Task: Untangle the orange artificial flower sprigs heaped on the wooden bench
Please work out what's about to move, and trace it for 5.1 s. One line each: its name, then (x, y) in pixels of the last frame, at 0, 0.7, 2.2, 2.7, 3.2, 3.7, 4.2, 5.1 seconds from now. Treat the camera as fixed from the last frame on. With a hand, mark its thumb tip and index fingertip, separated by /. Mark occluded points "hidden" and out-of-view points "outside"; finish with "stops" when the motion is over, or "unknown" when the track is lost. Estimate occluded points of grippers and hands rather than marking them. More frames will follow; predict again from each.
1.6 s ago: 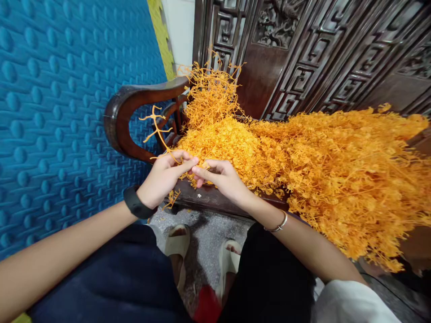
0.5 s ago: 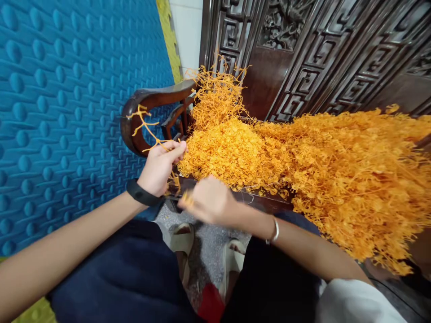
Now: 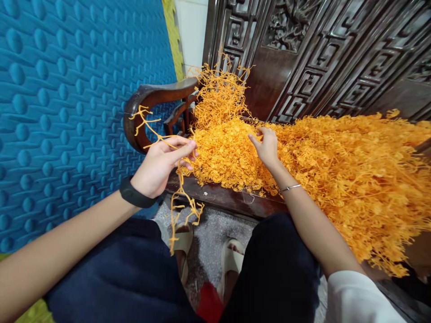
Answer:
bare orange branching stem: (179, 172) (187, 177) (267, 129) (296, 34) (222, 41) (221, 52) hidden hidden
left hand: (197, 145)/(196, 149) (196, 139)/(200, 138) (187, 148)/(191, 138) (230, 235)/(222, 230) unknown
right hand: (249, 133)/(255, 130) (189, 197)/(190, 203) (263, 130)/(242, 147) (279, 60)/(262, 85) (233, 47)/(233, 60) (302, 32)/(298, 42) (330, 144)/(337, 141) (354, 130)/(350, 133)

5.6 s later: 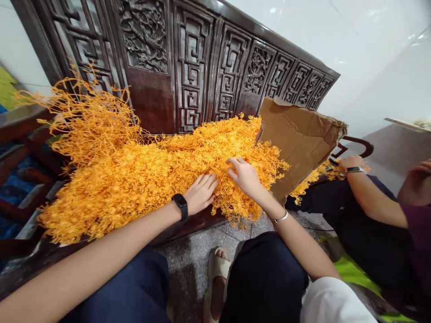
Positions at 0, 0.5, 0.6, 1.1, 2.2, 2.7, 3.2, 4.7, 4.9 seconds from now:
left hand: (216, 194)/(220, 181) (233, 192)/(232, 167) (238, 189)/(230, 159) (233, 181)/(230, 166) unknown
right hand: (230, 168)/(227, 162) (260, 141)/(253, 139) (260, 139)/(250, 137) (280, 137)/(280, 138) (243, 160)/(239, 161) unknown

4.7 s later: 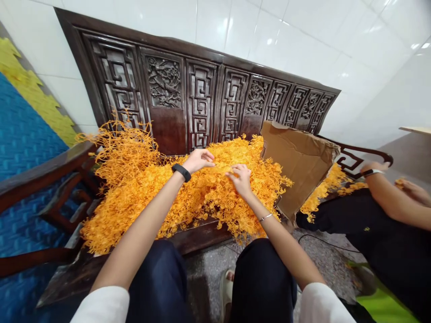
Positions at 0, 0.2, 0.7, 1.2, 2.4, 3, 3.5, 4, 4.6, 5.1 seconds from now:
orange artificial flower sprig: hidden hidden hidden (216, 168) (231, 151) (243, 151) (254, 151) (226, 168) (218, 173) (217, 187)
left hand: (216, 167)/(213, 161) (220, 186)/(213, 173) (205, 172)/(201, 171) (217, 159)/(213, 162) (226, 136)/(223, 142) (220, 180)/(217, 168) (220, 181)/(206, 182) (223, 163)/(208, 171) (211, 161)/(196, 178) (209, 176)/(198, 195)
right hand: (227, 171)/(228, 175) (238, 165)/(238, 168) (252, 143)/(252, 146) (212, 178)/(220, 160) (220, 183)/(219, 169) (239, 155)/(238, 151) (249, 151)/(254, 152) (236, 174)/(239, 166) (244, 165)/(246, 160) (245, 162)/(246, 156)

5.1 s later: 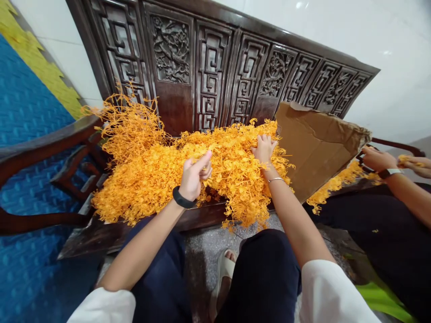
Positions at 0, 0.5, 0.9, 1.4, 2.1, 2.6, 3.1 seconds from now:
orange artificial flower sprig: (222, 166) (229, 175) (219, 178) (191, 185) outside (156, 158) (167, 186)
left hand: (214, 153)/(201, 173) (218, 170)/(206, 189) (209, 178)/(199, 197) (176, 185)/(168, 212) outside/(38, 144) (171, 150)/(154, 153) (172, 185)/(164, 185)
right hand: (254, 146)/(255, 140) (253, 148)/(253, 142) (253, 149)/(253, 142) (256, 149)/(256, 144) (254, 150)/(253, 146) (243, 151)/(249, 145) (234, 222)/(215, 205)

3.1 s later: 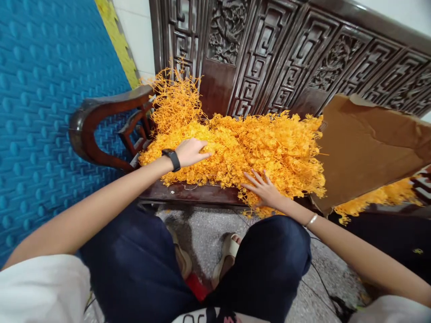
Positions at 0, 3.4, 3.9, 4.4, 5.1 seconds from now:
orange artificial flower sprig: (206, 154) hidden hidden (117, 162) (143, 186)
right hand: (255, 206)/(240, 186) (168, 246)/(171, 245) unknown

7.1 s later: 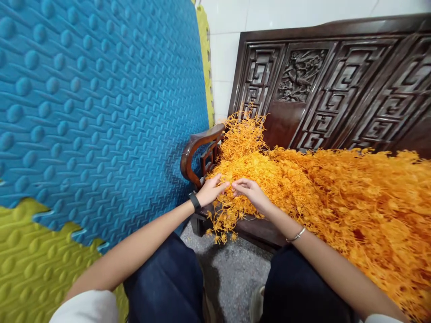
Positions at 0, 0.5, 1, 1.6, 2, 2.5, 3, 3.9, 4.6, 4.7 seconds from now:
orange artificial flower sprig: (226, 208) (221, 202) (221, 214) (222, 211) (223, 206) (224, 209) (226, 211) (214, 217) (214, 214) (214, 214)
left hand: (232, 183)/(227, 186) (242, 178)/(235, 188) (237, 188)/(230, 200) (238, 189)/(231, 191) (241, 188)/(232, 195) (240, 193)/(230, 200) (242, 187)/(234, 192) (237, 185)/(235, 191) (239, 190)/(234, 189) (239, 189)/(233, 189)
right hand: (233, 185)/(234, 187) (241, 175)/(248, 179) (269, 161)/(274, 167) (255, 171)/(253, 168) (242, 183)/(245, 181) (240, 187)/(245, 184) (243, 174)/(247, 176) (266, 162)/(266, 157) (246, 174)/(243, 169) (240, 181)/(237, 176)

